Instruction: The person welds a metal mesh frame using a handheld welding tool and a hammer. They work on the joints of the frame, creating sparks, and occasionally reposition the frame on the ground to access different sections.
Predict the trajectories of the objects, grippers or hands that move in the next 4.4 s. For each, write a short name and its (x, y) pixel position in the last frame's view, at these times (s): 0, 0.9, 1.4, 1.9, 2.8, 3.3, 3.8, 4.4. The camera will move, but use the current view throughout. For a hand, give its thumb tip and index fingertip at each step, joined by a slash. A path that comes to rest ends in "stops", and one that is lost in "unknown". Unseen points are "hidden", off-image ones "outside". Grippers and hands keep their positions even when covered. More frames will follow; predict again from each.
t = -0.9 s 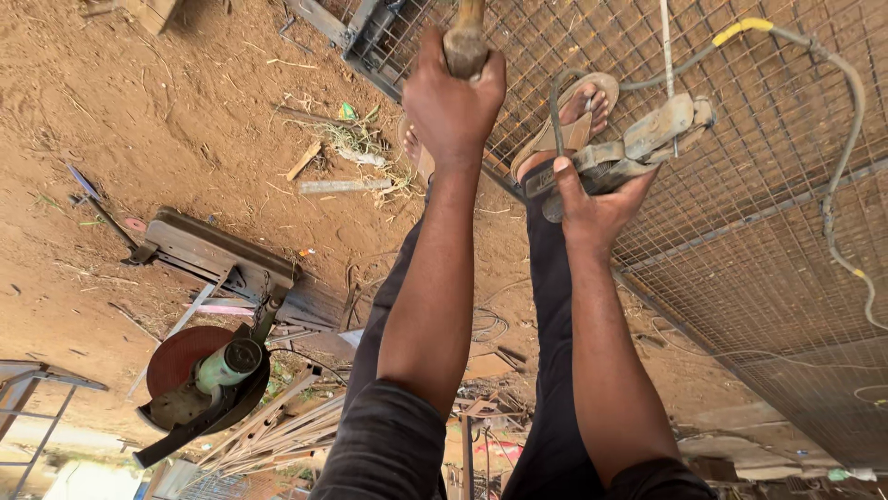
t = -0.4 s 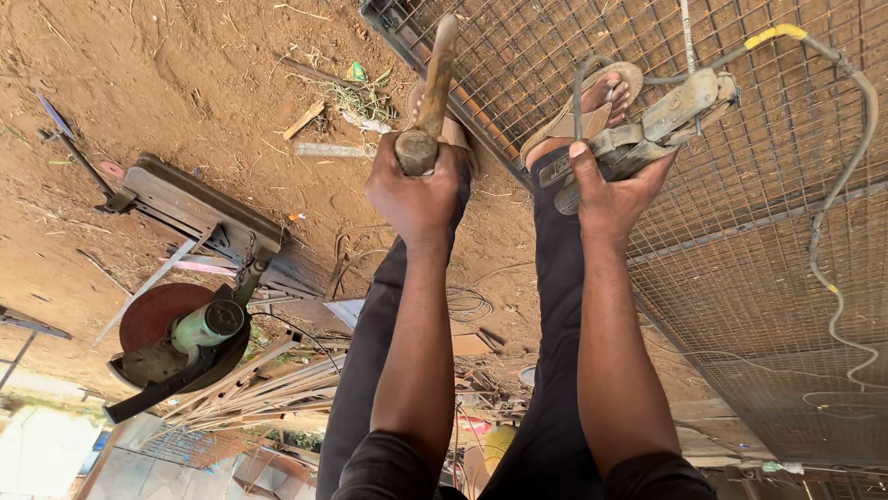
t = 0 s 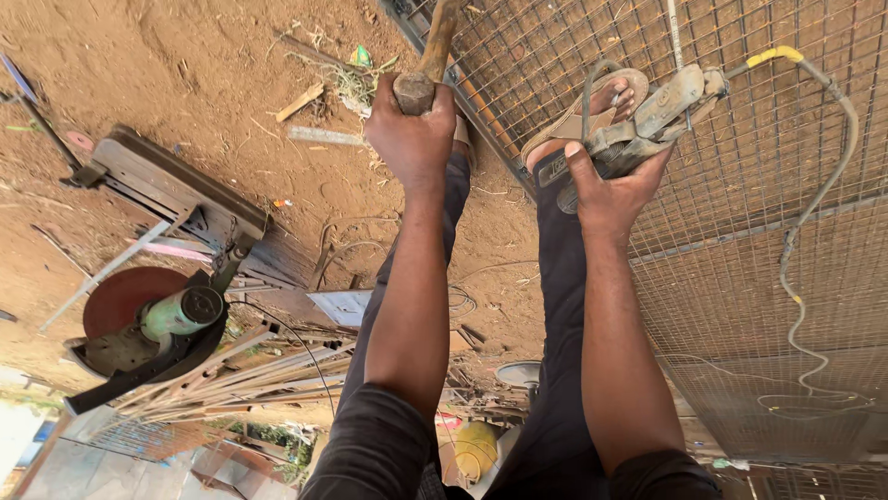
wooden-handled hammer: (426, 69) (393, 82) (417, 58) (430, 35) (433, 10) (431, 2) outside (424, 11)
welding electrode holder with rod: (635, 135) (632, 124) (589, 118) (570, 127) (565, 61) (623, 26) (588, 32) (593, 30)
left hand: (437, 84)/(406, 75) (401, 90)/(373, 82) (432, 69)/(401, 60) (444, 56)/(411, 35) (460, 51)/(422, 32) (459, 43)/(423, 27) (453, 32)/(413, 18) (452, 33)/(411, 19)
right hand: (572, 153)/(657, 117) (567, 147)/(650, 98) (541, 150)/(594, 95) (533, 153)/(579, 104) (529, 92)/(568, 40) (598, 22)/(616, 12) (552, 60)/(585, 18) (557, 56)/(583, 20)

